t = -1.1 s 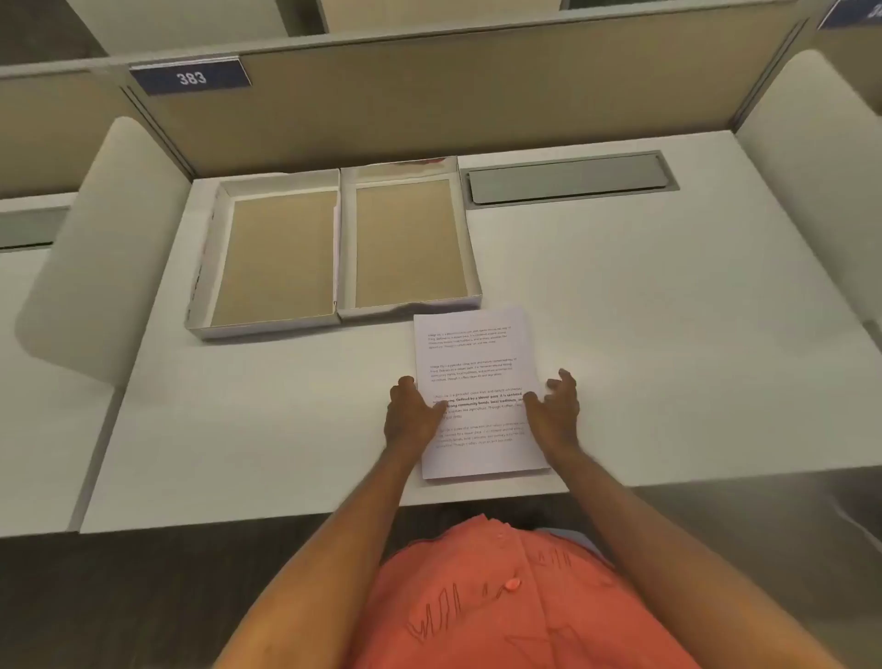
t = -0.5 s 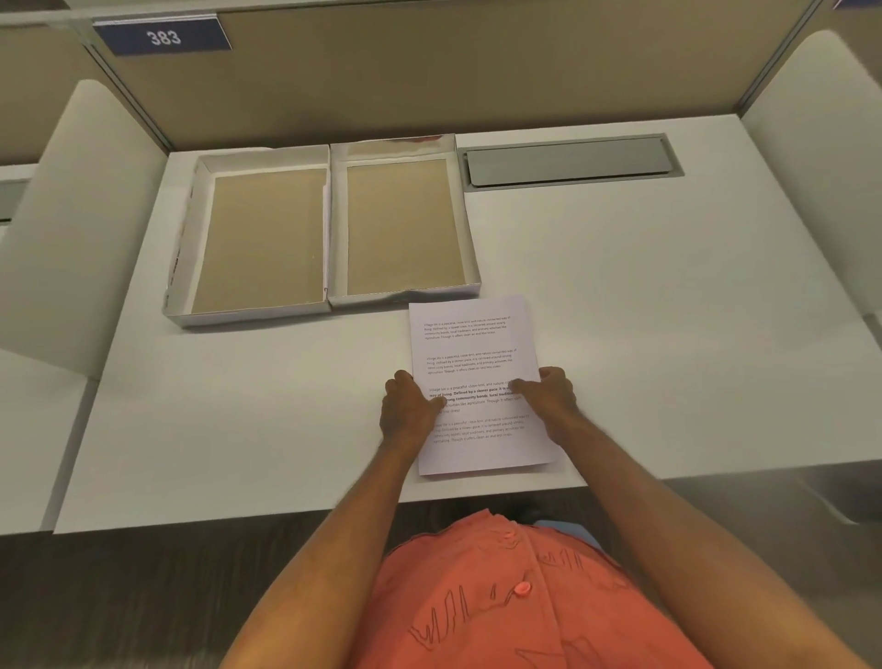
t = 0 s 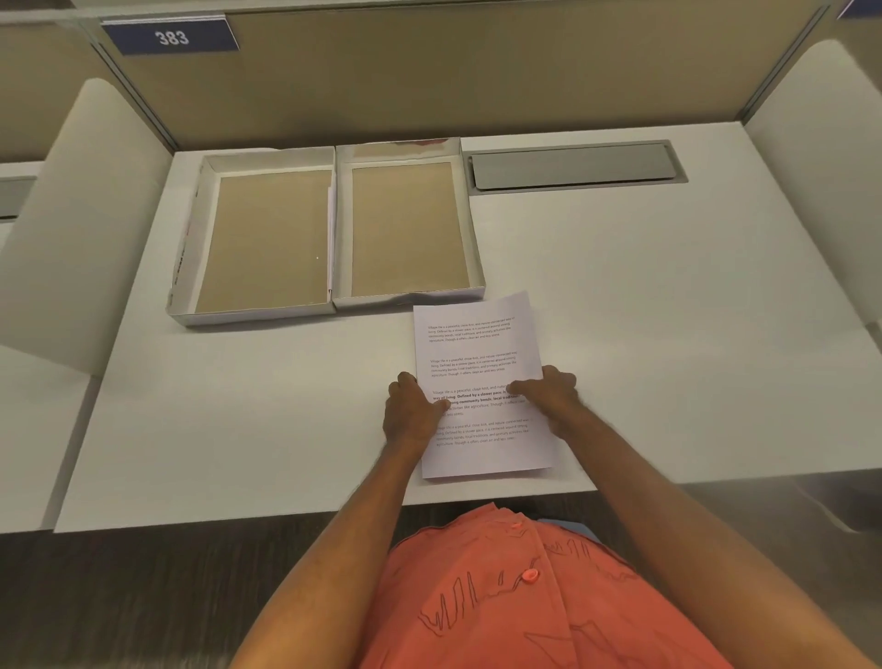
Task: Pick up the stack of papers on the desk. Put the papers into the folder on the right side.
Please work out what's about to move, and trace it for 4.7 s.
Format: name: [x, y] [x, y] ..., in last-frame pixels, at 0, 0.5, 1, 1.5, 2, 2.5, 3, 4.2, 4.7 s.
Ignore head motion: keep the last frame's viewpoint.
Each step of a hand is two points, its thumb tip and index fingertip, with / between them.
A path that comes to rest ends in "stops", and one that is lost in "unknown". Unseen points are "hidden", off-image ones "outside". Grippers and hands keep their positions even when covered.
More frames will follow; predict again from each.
stack of printed papers: [480, 385] [482, 385] [475, 373] [503, 314] [502, 323] [497, 322] [453, 232] [403, 225] [402, 224]
left hand: [448, 402]/[415, 389] [448, 402]/[416, 388] [442, 387]/[395, 369] [438, 334]/[436, 308] [440, 346]/[447, 310] [441, 366]/[446, 335] [397, 293]/[393, 272] [364, 270]/[356, 242] [325, 280]/[295, 265]
right hand: [504, 389]/[526, 381] [516, 380]/[516, 376] [515, 365]/[509, 348] [553, 336]/[552, 300] [555, 340]/[547, 305] [548, 353]/[538, 320] [500, 275]/[499, 259] [445, 260]/[448, 238] [373, 266]/[369, 248]

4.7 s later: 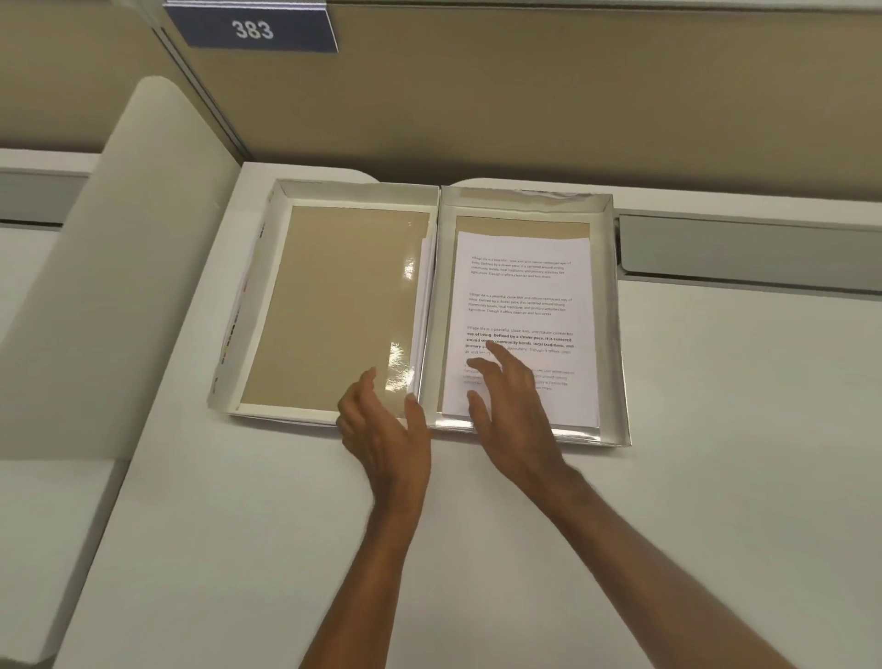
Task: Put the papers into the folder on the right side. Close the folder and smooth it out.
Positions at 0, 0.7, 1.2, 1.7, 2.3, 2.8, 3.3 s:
cardboard box folder with floral cover: [430, 310] [425, 314] [450, 290] [513, 306] [519, 311] stops
left hand: [408, 402]/[371, 376] [345, 433]/[293, 408] [407, 418]/[379, 396] [476, 452]/[462, 397] [462, 433]/[410, 384] [451, 432]/[414, 381] [450, 433]/[414, 385]
right hand: [475, 395]/[472, 363] [410, 428]/[409, 391] [437, 408]/[424, 385] [635, 387]/[620, 368] [636, 387]/[626, 379] [637, 391]/[621, 382] [628, 406]/[624, 423]

